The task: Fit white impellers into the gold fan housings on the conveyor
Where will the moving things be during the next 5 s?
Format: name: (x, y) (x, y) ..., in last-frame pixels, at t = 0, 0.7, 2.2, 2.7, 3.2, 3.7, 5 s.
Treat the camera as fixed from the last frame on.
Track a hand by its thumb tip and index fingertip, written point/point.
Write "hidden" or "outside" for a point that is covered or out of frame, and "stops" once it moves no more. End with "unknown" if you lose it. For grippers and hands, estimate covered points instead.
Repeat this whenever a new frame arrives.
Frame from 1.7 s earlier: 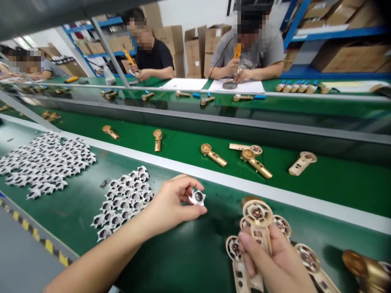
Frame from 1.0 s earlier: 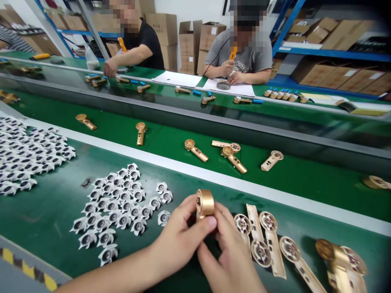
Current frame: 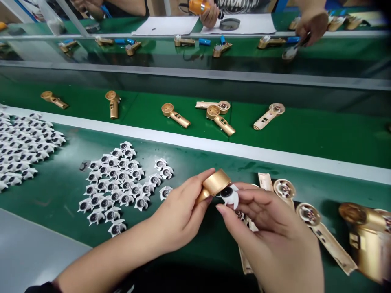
gold fan housing: (214, 185) (216, 186) (167, 178) outside outside stops
white impeller: (229, 195) (228, 196) (184, 183) hidden hidden hidden hidden
gold fan housing: (213, 105) (213, 105) (213, 105) (213, 105) (124, 67) (159, 143) (116, 94)
white impeller: (167, 172) (167, 172) hidden (165, 175) (181, 155) (184, 160) hidden
left hand: (207, 198)/(215, 176) (204, 198)/(211, 171) (169, 191)/(169, 158) (95, 100)/(85, 91) (149, 94)/(147, 87) (160, 167)/(172, 154) (146, 113)/(141, 107)
right hand: (226, 206)/(234, 197) (230, 206)/(230, 192) (207, 201)/(205, 183) (172, 167)/(166, 171) (187, 154)/(187, 161) (194, 158)/(197, 158) (155, 160)/(159, 159)

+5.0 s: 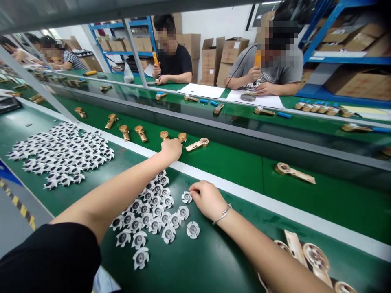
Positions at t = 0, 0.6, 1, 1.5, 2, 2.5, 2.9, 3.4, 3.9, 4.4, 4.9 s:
gold fan housing: (180, 138) (167, 142) stops
gold fan housing: (197, 144) (208, 149) (244, 196) (245, 209) (206, 159) (201, 157) stops
white impeller: (187, 197) (239, 197) (250, 207) (244, 214) (205, 157) hidden hidden hidden hidden hidden hidden
gold fan housing: (293, 172) (293, 172) (293, 172) (293, 172) (293, 172) (256, 160) (255, 171) (263, 214) (246, 208) (208, 146) (181, 139)
white impeller: (192, 230) (192, 230) (192, 230) (192, 230) (192, 230) (200, 223) (278, 207) (276, 224) (281, 235) hidden hidden
left hand: (184, 149)/(181, 143) (208, 159)/(203, 155) (230, 205)/(221, 203) (211, 203)/(214, 200) (199, 164)/(193, 158) (237, 159)/(235, 147) (250, 176)/(241, 164) (291, 251)/(279, 198) (291, 258)/(272, 193) (227, 162)/(220, 149) (246, 263)/(225, 226)
right hand: (187, 191)/(190, 191) (244, 194)/(243, 199) (256, 201)/(259, 205) (249, 203)/(257, 202) (214, 231)/(206, 227) (211, 227)/(208, 233) (291, 212)/(284, 212) (292, 225)/(283, 222) (294, 234)/(290, 216) (314, 239)/(308, 219) outside/(367, 279)

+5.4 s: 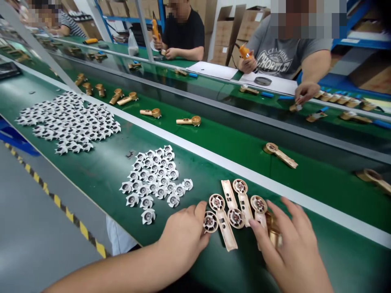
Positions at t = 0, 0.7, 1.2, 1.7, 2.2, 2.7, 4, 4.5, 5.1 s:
gold fan housing: (209, 223) (162, 171) (194, 175) (203, 174) (189, 120) (182, 105) stops
white impeller: (188, 185) (193, 183) (203, 190) (210, 187) hidden hidden hidden hidden hidden
gold fan housing: (280, 155) (280, 155) (280, 155) (280, 155) (280, 155) (231, 136) (243, 172) (221, 127) (239, 114)
white impeller: (180, 190) hidden hidden hidden (180, 190) (215, 184) (249, 184) hidden hidden
gold fan housing: (374, 179) (374, 179) (374, 179) (374, 179) (374, 179) (374, 179) (374, 179) (374, 179) (289, 131)
white impeller: (173, 200) (173, 200) (173, 200) (173, 200) (173, 200) (173, 200) (173, 200) (173, 200) (257, 187)
left hand: (203, 235)/(207, 212) (171, 185)/(175, 171) (186, 193)/(195, 171) (183, 190)/(203, 171) (191, 128)/(190, 115) (228, 131)/(227, 126) (250, 183)/(251, 163) (219, 133)/(218, 122) (269, 133)/(267, 129)
right hand: (253, 221)/(259, 203) (200, 181)/(198, 185) (210, 191)/(211, 177) (212, 175)/(217, 168) (188, 190)/(184, 193) (224, 181)/(224, 188) (256, 168)/(260, 155) (181, 202)/(183, 201) (269, 192)/(265, 199)

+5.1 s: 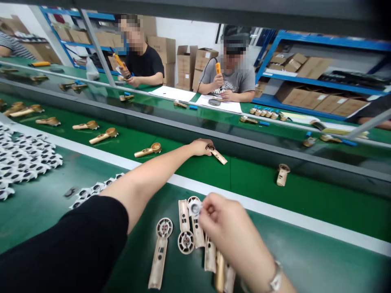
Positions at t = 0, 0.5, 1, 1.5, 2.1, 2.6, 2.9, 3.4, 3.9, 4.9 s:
gold fan housing: (215, 152) (211, 180) (215, 201) (197, 201) (192, 211) (206, 201) (199, 194) (174, 146) (46, 125) (46, 125)
white impeller: (195, 208) (219, 190) (218, 201) (206, 211) (200, 221) (202, 211) (204, 205) hidden hidden hidden
gold fan housing: (283, 174) (283, 174) (283, 174) (283, 174) (283, 174) (283, 174) (283, 174) (283, 174) (216, 156) (214, 218)
white impeller: hidden hidden hidden hidden hidden hidden hidden (120, 226) (169, 233) (221, 207)
left hand: (216, 150)/(216, 146) (211, 178)/(216, 169) (214, 201)/(220, 173) (199, 219)/(214, 186) (194, 227)/(207, 192) (215, 231)/(201, 182) (202, 206)/(200, 173) (178, 150)/(176, 139) (224, 159)/(220, 154) (203, 204)/(212, 179)
right hand: (206, 211)/(202, 219) (225, 188)/(222, 188) (223, 194)/(231, 192) (204, 203)/(211, 198) (197, 201)/(204, 201) (212, 201)/(223, 197) (213, 205)/(219, 195) (124, 234)/(130, 232) (181, 237)/(179, 244) (227, 211)/(228, 204)

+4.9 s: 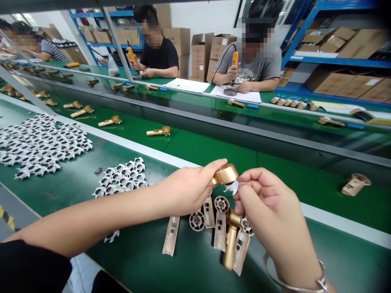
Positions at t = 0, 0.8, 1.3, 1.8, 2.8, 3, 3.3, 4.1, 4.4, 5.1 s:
gold fan housing: (224, 175) (223, 176) (194, 153) (210, 195) (221, 188) (212, 175) (164, 133) (129, 139) stops
white impeller: (232, 186) (230, 187) (228, 198) (225, 214) (219, 187) (219, 186) hidden hidden hidden hidden
gold fan housing: (172, 232) (172, 232) (172, 232) (172, 232) (172, 232) (172, 232) (168, 222) (162, 204) (145, 198) (151, 207)
white impeller: hidden hidden hidden hidden hidden hidden hidden (191, 199) (181, 211) (180, 214)
left hand: (213, 183)/(223, 161) (202, 186)/(219, 161) (187, 176)/(207, 145) (195, 204)/(218, 170) (204, 204)/(220, 172) (204, 183)/(211, 156) (171, 137)/(170, 129) (171, 216)/(168, 216) (162, 209)/(162, 212) (160, 221)/(168, 207)
right hand: (237, 190)/(239, 184) (233, 182)/(242, 178) unknown

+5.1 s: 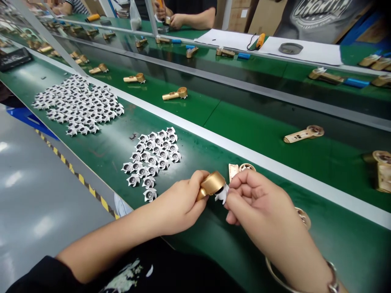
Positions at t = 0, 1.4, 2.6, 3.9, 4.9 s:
gold fan housing: (211, 185) (172, 100) stops
white impeller: (222, 193) (180, 101) stops
gold fan housing: (233, 173) (237, 195) (234, 178) (203, 166) (187, 190)
white impeller: hidden (178, 218) (236, 191) (211, 177) (203, 213)
left hand: (202, 196)/(209, 183) (230, 190)/(242, 196) (216, 185)/(229, 168) (202, 185)/(209, 176) (185, 215)/(193, 205)
right hand: (224, 196)/(229, 193) (192, 220)/(185, 223) (243, 188)/(250, 185) (219, 183)/(226, 171) (199, 220)/(198, 178)

